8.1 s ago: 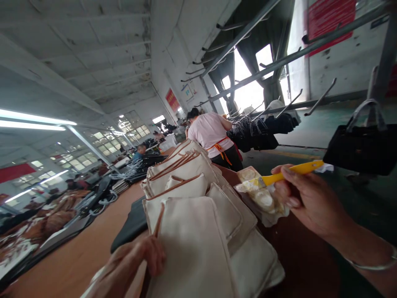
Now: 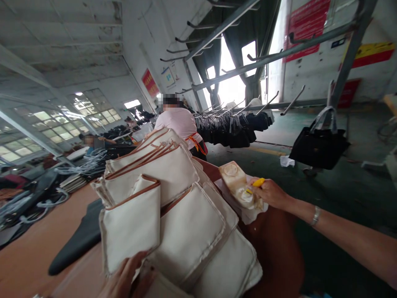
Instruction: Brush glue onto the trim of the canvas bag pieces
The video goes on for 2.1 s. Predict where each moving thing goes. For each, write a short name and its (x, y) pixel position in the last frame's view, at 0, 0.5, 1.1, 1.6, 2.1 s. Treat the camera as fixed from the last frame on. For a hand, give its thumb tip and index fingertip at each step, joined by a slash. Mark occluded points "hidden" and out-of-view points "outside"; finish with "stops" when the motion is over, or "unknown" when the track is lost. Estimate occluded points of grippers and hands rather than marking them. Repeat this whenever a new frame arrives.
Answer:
yellow-handled glue brush: (255, 186) (263, 204) (270, 189) (237, 208) (219, 212)
cream canvas bag piece with brown trim: outside outside outside (176, 291) (186, 295)
right hand: (249, 189)/(249, 192) (264, 210)/(257, 207) (273, 180)/(268, 186) (237, 198)/(239, 204) (212, 211)/(216, 216)

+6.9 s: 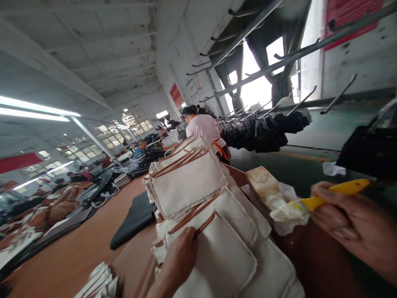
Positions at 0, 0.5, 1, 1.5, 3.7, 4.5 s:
yellow-handled glue brush: hidden (251, 201) (248, 201) (247, 214) (301, 203) (253, 209)
cream canvas bag piece with brown trim: (214, 261) (221, 258) (225, 259) (233, 275) (215, 271) (231, 282)
left hand: (194, 239)/(198, 243) (218, 226)/(221, 227) (224, 231)/(228, 230) (231, 252)/(228, 256) (205, 236)/(201, 240) (227, 260)/(226, 259)

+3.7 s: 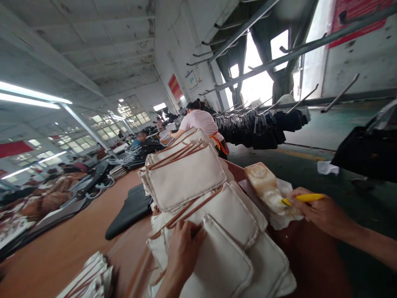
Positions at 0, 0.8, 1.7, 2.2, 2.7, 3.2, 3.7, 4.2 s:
yellow-handled glue brush: (299, 199) (253, 204) (250, 222) (260, 210) (270, 199) (278, 189) (280, 183) (274, 188)
cream canvas bag piece with brown trim: (211, 263) (228, 273) (235, 295) outside outside hidden hidden hidden
cream canvas bag piece with brown trim: (220, 211) (220, 211) (220, 211) (220, 211) (220, 211) (215, 231) (229, 238) (240, 244)
left hand: (201, 229)/(198, 233) (223, 254)/(222, 252) (234, 270)/(226, 275) outside (108, 279)/(108, 269) (222, 194)/(220, 195) (232, 206)/(232, 209) (244, 220)/(246, 223)
right hand: (290, 200)/(290, 202) (246, 199)/(250, 206) (246, 212)/(251, 217) unknown

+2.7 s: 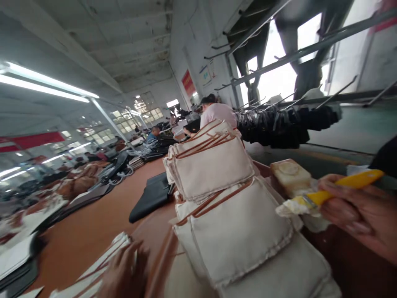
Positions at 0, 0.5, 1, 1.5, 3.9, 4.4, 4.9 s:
yellow-handled glue brush: (324, 191) (332, 182) (333, 176) (326, 181) outside (324, 201) (283, 201)
cream canvas bag piece with brown trim: (102, 277) hidden hidden hidden hidden (139, 252) (139, 252)
cream canvas bag piece with brown trim: (239, 232) (250, 219) (273, 226) (298, 233) hidden (251, 255) (251, 257)
left hand: (142, 255)/(141, 245) (251, 186)/(249, 187) (263, 200)/(263, 203) (283, 213)/(284, 217) unknown

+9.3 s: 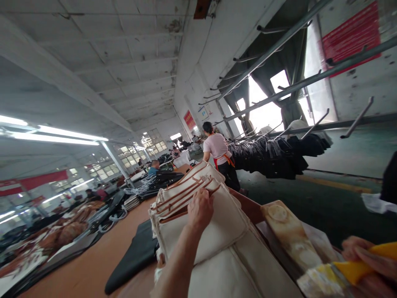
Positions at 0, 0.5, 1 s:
cream canvas bag piece with brown trim: (202, 228) (206, 237) outside
left hand: (211, 198)/(209, 197) (214, 212)/(212, 217) (191, 289)/(184, 278)

